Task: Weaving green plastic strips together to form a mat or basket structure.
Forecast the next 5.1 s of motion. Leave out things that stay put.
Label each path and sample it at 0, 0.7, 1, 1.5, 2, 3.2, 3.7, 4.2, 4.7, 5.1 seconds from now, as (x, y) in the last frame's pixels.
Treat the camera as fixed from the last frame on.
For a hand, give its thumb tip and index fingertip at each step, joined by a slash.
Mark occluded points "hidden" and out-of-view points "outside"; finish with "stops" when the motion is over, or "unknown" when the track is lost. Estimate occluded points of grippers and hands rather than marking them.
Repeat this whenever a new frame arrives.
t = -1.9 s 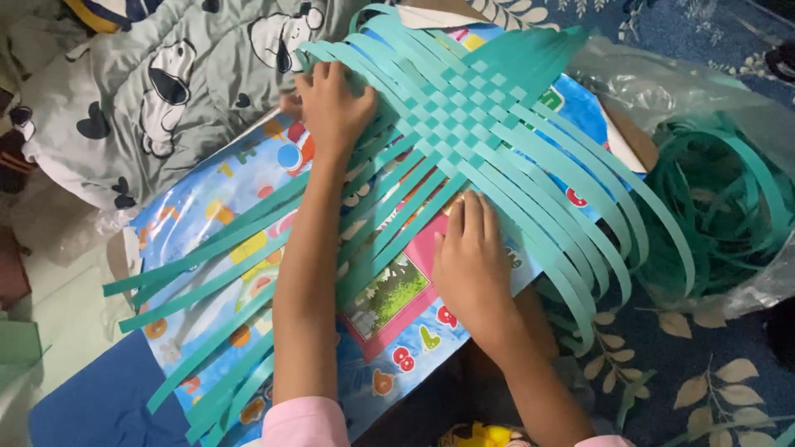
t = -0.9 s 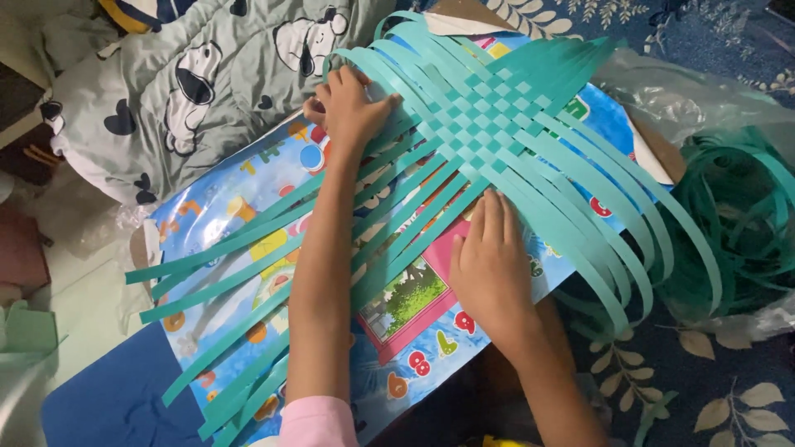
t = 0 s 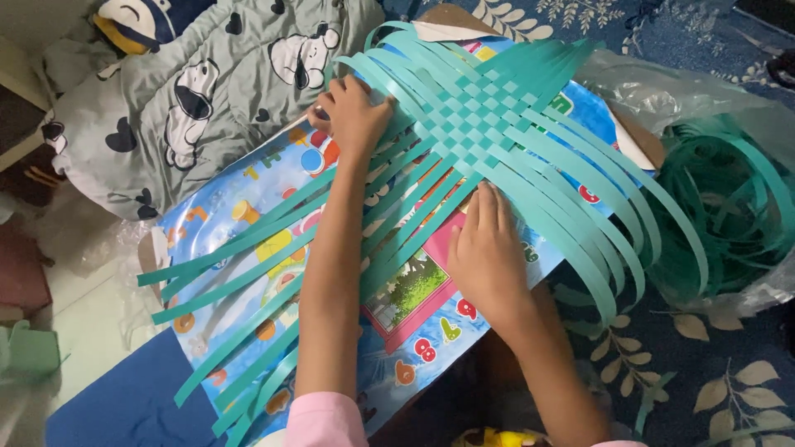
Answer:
light green plastic strip: hidden hidden hidden (671, 398) hidden (556, 257) (552, 286) (487, 306) (518, 274) (500, 254)
left hand: (391, 96)/(364, 92) (392, 97)/(378, 86) (406, 109)/(398, 96) (414, 106)/(408, 98) (570, 231)/(581, 200) (345, 115)/(342, 116) (317, 134)/(316, 131) (428, 199)/(442, 173) (453, 217)/(463, 196) (374, 153)/(354, 125)
right hand: (457, 231)/(479, 188) (429, 253)/(423, 232) (431, 341)/(421, 328) (655, 425)/(661, 426) unknown

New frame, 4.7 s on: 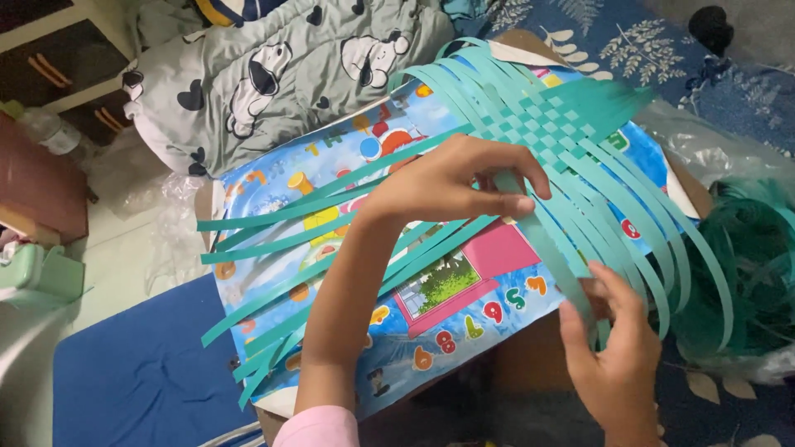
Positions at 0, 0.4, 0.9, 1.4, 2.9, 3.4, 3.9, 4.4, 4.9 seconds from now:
light green plastic strip: (569, 283) (549, 265) (543, 246) (554, 246) (573, 265) (581, 265) (578, 269) (577, 271) (572, 273)
left hand: (529, 213)/(539, 197) (452, 147)/(438, 119) (431, 151)/(417, 128) (432, 155)/(419, 135) (491, 196)/(488, 180) (477, 190)/(475, 192) (485, 197)/(483, 191) (461, 199)/(466, 182) (456, 185)/(462, 172)
right hand: (566, 313)/(597, 267) (547, 283)/(552, 258) (545, 262)/(544, 232) (554, 265)/(561, 238) (575, 276)/(582, 261) (581, 276)/(588, 261) (576, 277)/(584, 261) (572, 278)/(582, 265) (569, 281)/(576, 265)

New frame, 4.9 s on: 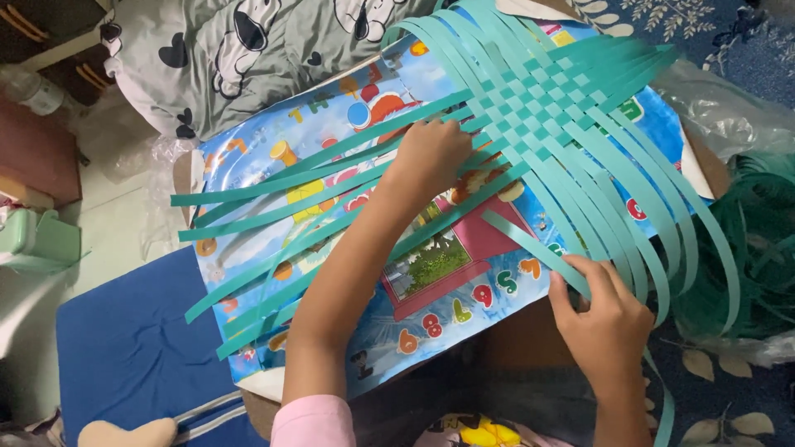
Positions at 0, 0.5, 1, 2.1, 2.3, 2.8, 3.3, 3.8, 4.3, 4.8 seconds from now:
light green plastic strip: (565, 269) (563, 271) (558, 270) (556, 272) (555, 272) (556, 270) (479, 225) (462, 192) (471, 193) (465, 188)
left hand: (445, 168)/(451, 153) (443, 167)/(452, 154) (424, 157)/(428, 155) (422, 127)/(425, 122) (419, 138)/(422, 124) (399, 161)/(395, 157) (397, 123)/(376, 110) (381, 140)/(380, 110) (383, 93)/(362, 106) (389, 112)/(389, 102)
right hand: (561, 277)/(570, 262) (558, 277)/(568, 263) (555, 277)/(565, 261) (550, 277)/(560, 263) (550, 279)/(558, 264) (553, 276)/(560, 261) (478, 238)/(467, 200) (399, 171)/(388, 162) (371, 164)/(394, 150) (373, 164)/(394, 128)

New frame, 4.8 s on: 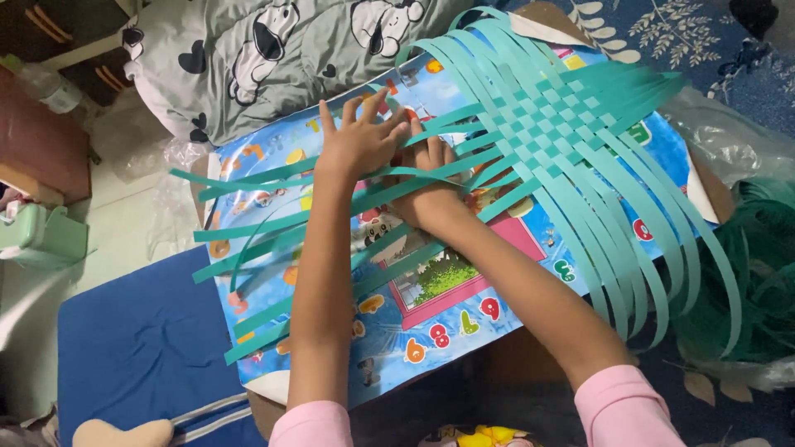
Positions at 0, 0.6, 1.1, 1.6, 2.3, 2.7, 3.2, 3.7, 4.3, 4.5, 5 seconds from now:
light green plastic strip: (472, 202) (486, 232) (504, 235) (510, 231) (528, 222) (529, 209) (536, 205) (537, 200) (535, 208) (534, 204) (541, 196)
left hand: (403, 125)/(401, 114) (400, 101)/(397, 101) (414, 100)/(398, 65) (405, 59)/(377, 19) (442, 128)/(453, 122) (455, 126)/(451, 116) (447, 122)/(464, 107) (438, 101)/(444, 100) (434, 86)/(435, 65) (436, 93)/(435, 68) (440, 97)/(439, 96)
right hand: (383, 174)/(405, 140) (445, 301)/(456, 250) (495, 299)/(507, 256) (498, 304)/(507, 261) (493, 276)/(521, 235) (480, 251)/(514, 220) (501, 260)/(520, 219) (479, 241)/(524, 210) (481, 250)/(525, 218) (481, 249)/(521, 215) (488, 238)/(522, 199)

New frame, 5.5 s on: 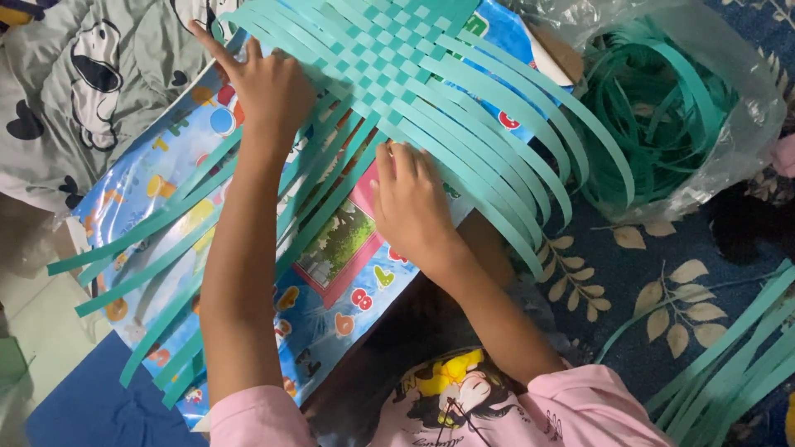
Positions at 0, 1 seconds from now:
left hand: (284, 67)/(284, 77) (268, 116)/(283, 85)
right hand: (375, 184)/(382, 145) (377, 219)/(370, 208)

